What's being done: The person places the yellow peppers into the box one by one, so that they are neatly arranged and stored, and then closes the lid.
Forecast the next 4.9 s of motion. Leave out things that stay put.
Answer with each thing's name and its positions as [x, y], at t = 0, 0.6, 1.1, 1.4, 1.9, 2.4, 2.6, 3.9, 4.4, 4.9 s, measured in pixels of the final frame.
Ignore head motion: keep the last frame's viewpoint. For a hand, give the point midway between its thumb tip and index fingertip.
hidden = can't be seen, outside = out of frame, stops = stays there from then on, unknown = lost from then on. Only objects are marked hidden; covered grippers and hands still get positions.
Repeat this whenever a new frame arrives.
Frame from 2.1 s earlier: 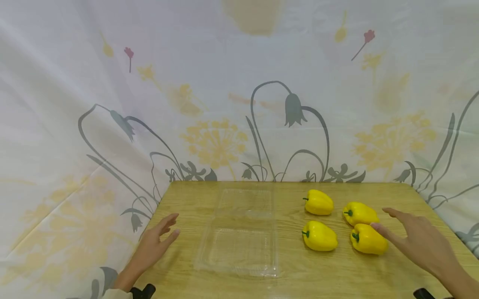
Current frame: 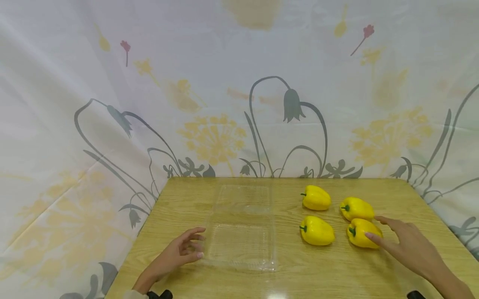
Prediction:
yellow bell pepper: [365, 234] [365, 234] [365, 234] [365, 233] [365, 234] [365, 234] [366, 233] [356, 223] [348, 220] [337, 218]
right hand: [370, 227] [368, 229] [366, 231] [365, 231] [364, 232] [363, 232] [364, 231] [353, 220] [345, 216] [335, 214]

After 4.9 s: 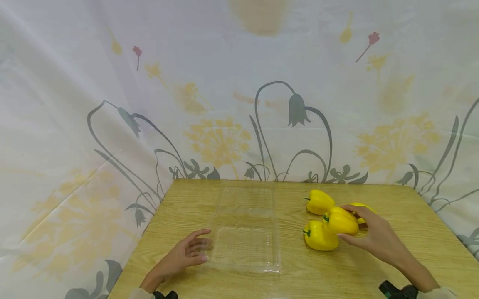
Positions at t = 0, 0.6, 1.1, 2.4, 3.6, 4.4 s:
yellow bell pepper: [341, 223] [323, 218] [313, 218] [285, 221] [261, 221] [241, 225]
right hand: [339, 219] [322, 216] [311, 217] [283, 218] [259, 218] [240, 224]

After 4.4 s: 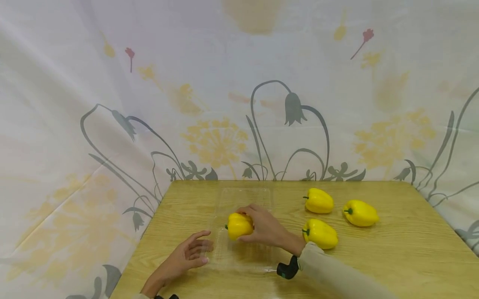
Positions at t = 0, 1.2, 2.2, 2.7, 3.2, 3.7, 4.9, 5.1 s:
yellow bell pepper: [240, 226] [224, 229] [224, 231] [226, 231] stops
right hand: [239, 225] [223, 229] [224, 230] [225, 229] [225, 228] [226, 227] [259, 215] [276, 214]

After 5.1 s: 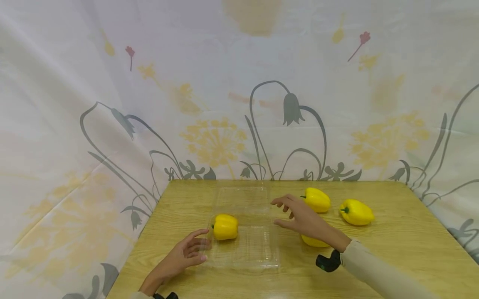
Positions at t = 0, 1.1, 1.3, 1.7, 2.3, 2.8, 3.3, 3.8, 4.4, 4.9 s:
yellow bell pepper: [316, 236] [316, 236] [316, 236] [316, 236] [316, 236] [317, 233] [316, 234] [316, 229] [308, 225] [300, 221]
right hand: [274, 212] [319, 220] [321, 223] [322, 227] [320, 229] [317, 230] [316, 231] [315, 225] [309, 221] [300, 218]

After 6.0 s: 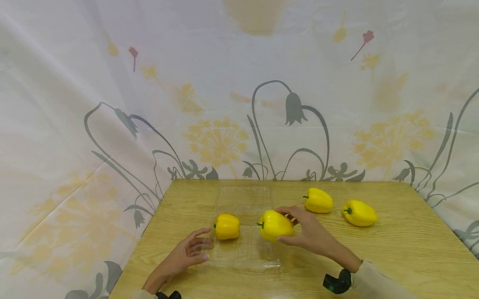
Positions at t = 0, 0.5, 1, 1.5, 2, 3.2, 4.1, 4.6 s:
yellow bell pepper: [277, 227] [265, 231] [256, 237] [247, 243] [240, 245] [227, 247] stops
right hand: [278, 223] [266, 228] [256, 233] [247, 239] [239, 242] [226, 244] stops

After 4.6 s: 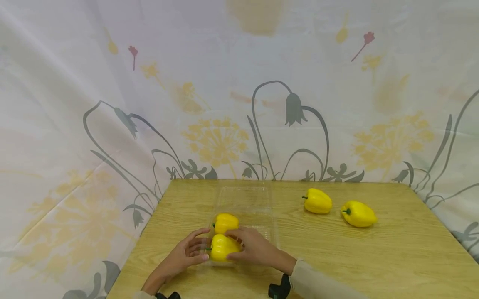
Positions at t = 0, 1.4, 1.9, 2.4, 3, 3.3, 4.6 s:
right hand: [227, 246] [286, 206] [312, 200] [339, 197] [360, 200] [364, 202] [359, 210]

